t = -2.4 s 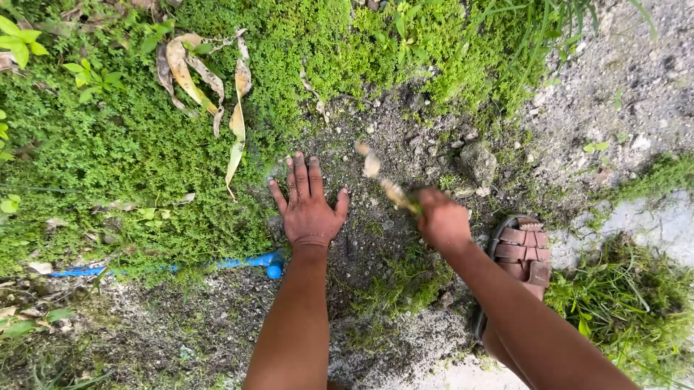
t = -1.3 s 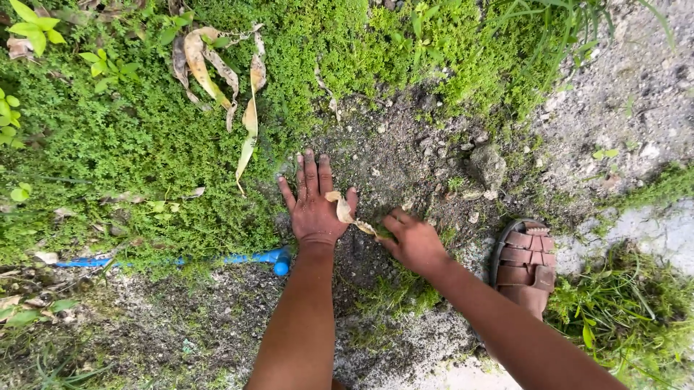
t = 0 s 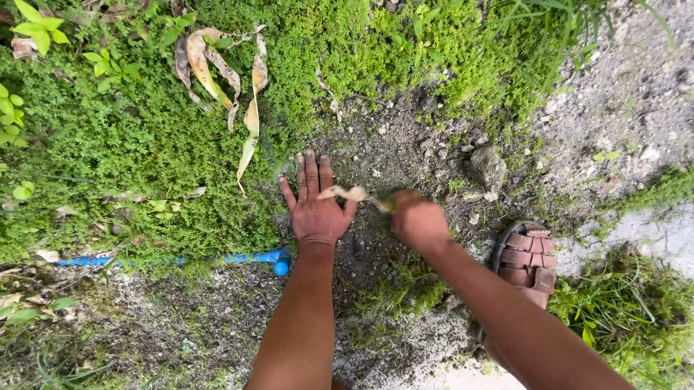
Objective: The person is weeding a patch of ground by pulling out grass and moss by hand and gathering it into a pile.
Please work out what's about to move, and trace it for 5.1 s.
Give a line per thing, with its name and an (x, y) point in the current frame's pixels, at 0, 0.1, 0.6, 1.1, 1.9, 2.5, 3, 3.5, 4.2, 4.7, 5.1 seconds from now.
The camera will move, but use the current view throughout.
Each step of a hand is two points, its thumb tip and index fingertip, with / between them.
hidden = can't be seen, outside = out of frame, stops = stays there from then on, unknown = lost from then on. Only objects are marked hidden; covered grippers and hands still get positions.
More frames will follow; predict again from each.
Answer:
curled dry tan leaf: (354, 195) (380, 158) (408, 93) (371, 118) (378, 117) (377, 295) (388, 209) (402, 236) (415, 261) (422, 290) (438, 271)
bunch of pulled grass and moss: (403, 292) (403, 292) (403, 292) (403, 292) (403, 292) (411, 286) (410, 298) (391, 317) (420, 329) (431, 313) (455, 316)
thin pale dry leaf strip: (329, 93) (329, 93) (329, 93) (329, 93) (344, 105) (366, 208) (366, 208) (366, 208) (394, 230) hidden hidden
left hand: (352, 194)/(324, 157) (350, 191)/(324, 157) (349, 191)/(324, 157) (351, 191)/(325, 157) (351, 190)/(324, 155) (351, 191)/(322, 157) (350, 193)/(324, 158) (348, 193)/(326, 158) (416, 291)/(410, 245) (411, 293)/(371, 282) (489, 284)/(461, 281)
right hand: (393, 213)/(396, 205) (411, 198)/(417, 189) (437, 134)/(442, 127) (383, 148)/(382, 129) (382, 140)/(384, 135) (390, 297)/(391, 258) (392, 233)/(419, 192) (406, 296)/(409, 266) (424, 290)/(437, 251) (442, 290)/(446, 267) (452, 276)/(445, 252)

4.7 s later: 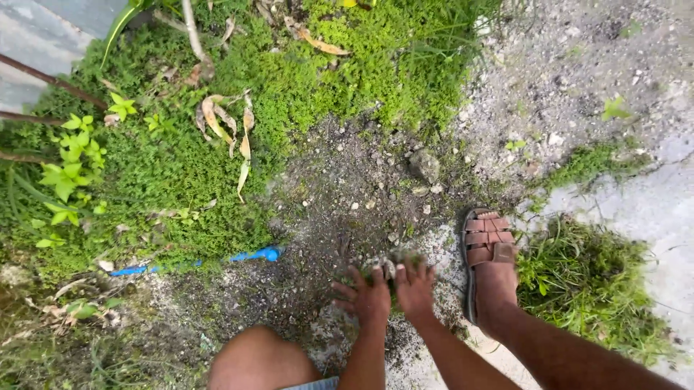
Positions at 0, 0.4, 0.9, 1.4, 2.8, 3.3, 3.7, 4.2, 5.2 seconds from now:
curled dry tan leaf: (387, 268) (383, 238) hidden hidden hidden hidden hidden hidden hidden
bunch of pulled grass and moss: (390, 280) (392, 262) (539, 221) (625, 323) hidden hidden hidden hidden hidden
left hand: (373, 266)/(346, 267) (407, 229)/(405, 245) (560, 183)/(533, 196) (666, 321)/(631, 288) (346, 150)/(329, 125) (344, 151)/(328, 125) (343, 153)/(327, 125) (344, 151)/(330, 127) (343, 148)/(327, 127)
right hand: (401, 264)/(408, 250) (395, 240)/(396, 230) (540, 184)/(532, 182) (607, 313)/(619, 299) (339, 117)/(321, 99) (338, 119)/(338, 109) (337, 117)/(339, 110) (382, 163)/(375, 161) (391, 127)/(393, 118)

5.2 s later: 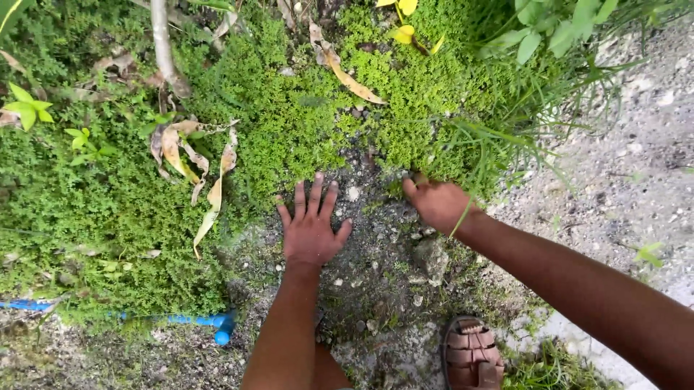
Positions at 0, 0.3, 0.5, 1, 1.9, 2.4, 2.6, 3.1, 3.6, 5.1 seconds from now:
small clump of green moss: (397, 190) (374, 260) (381, 236) (389, 198) (386, 193) (375, 200) (370, 203) (356, 212) (349, 191) (349, 191)
right hand: (410, 207)/(415, 196) (399, 262)/(398, 251) (407, 235)/(404, 225) (408, 210)/(410, 203) (383, 224)/(386, 214) (381, 165)/(396, 137) (392, 161)/(402, 155) (380, 218)/(380, 212) (388, 160)/(376, 148) (303, 181)/(305, 141)

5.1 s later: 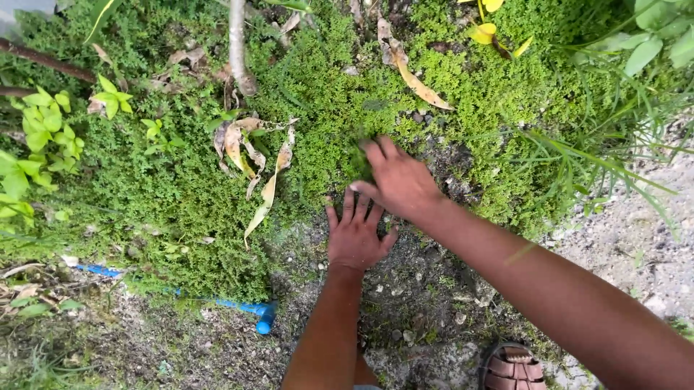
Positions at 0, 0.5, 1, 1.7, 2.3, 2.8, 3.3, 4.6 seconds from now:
right hand: (356, 187)/(363, 145) (378, 163)/(377, 151) (367, 174)/(362, 149) (363, 172)/(371, 158) (382, 153)/(383, 142) (380, 145)/(388, 137) (397, 130)/(400, 124) (373, 121)/(390, 117)

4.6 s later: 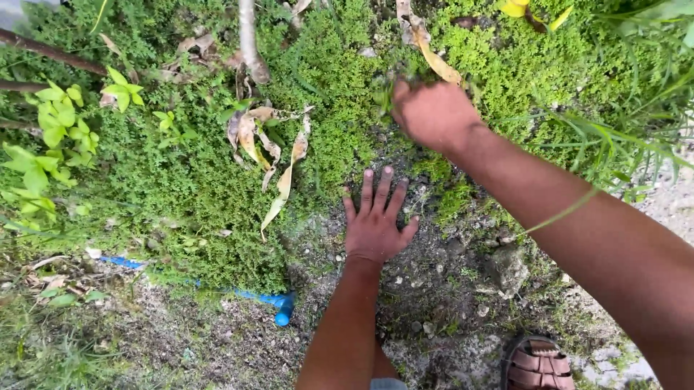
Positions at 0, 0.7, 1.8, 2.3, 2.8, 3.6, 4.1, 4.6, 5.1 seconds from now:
left hand: (413, 218)/(405, 179) (413, 217)/(404, 178) (415, 224)/(404, 179) (413, 228)/(404, 193) (413, 211)/(421, 163) (404, 202)/(392, 153) (401, 203)/(395, 158) (405, 202)/(399, 152) (404, 198)/(400, 152)
right hand: (392, 105)/(409, 101) (396, 106)/(403, 103) (445, 190)/(446, 181) (458, 211)/(458, 212) (453, 222)/(434, 162) (422, 136)/(425, 120) (435, 130)/(431, 120) (395, 172)/(400, 136) (419, 141)/(428, 134)

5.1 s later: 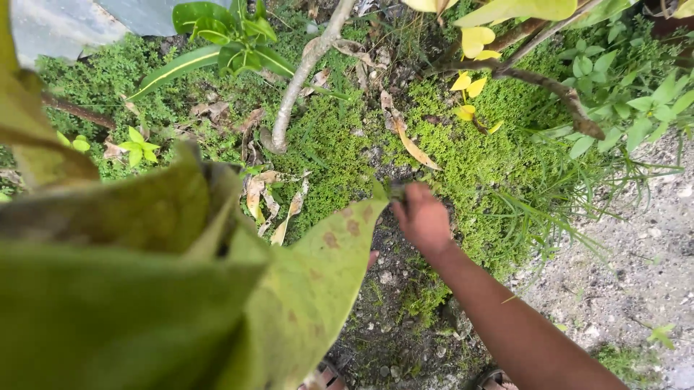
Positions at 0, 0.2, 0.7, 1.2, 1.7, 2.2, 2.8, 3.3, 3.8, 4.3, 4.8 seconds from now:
small clump of green moss: (427, 298) (427, 298) (427, 298) (427, 298) (427, 298) (427, 298) (427, 298) (427, 298) (417, 313) (426, 317) (426, 317)
left hand: (379, 251)/(377, 212) (377, 251)/(376, 213) (375, 253)/(376, 218) (377, 249)/(375, 213) (375, 253)/(373, 220) (372, 250)/(369, 221) (363, 243)/(376, 218) (371, 248)/(372, 218) (370, 249)/(370, 221) (377, 256)/(377, 219) (389, 277)/(346, 238)
right hand: (394, 204)/(401, 198) (391, 193)/(385, 182) (393, 203)/(399, 192) (402, 211)/(402, 203) (398, 211)/(396, 207) (400, 196)/(411, 200) (398, 210)/(415, 212) (381, 246)/(400, 221) (407, 293)/(411, 288) (445, 295)/(439, 288) (364, 247)/(360, 205)

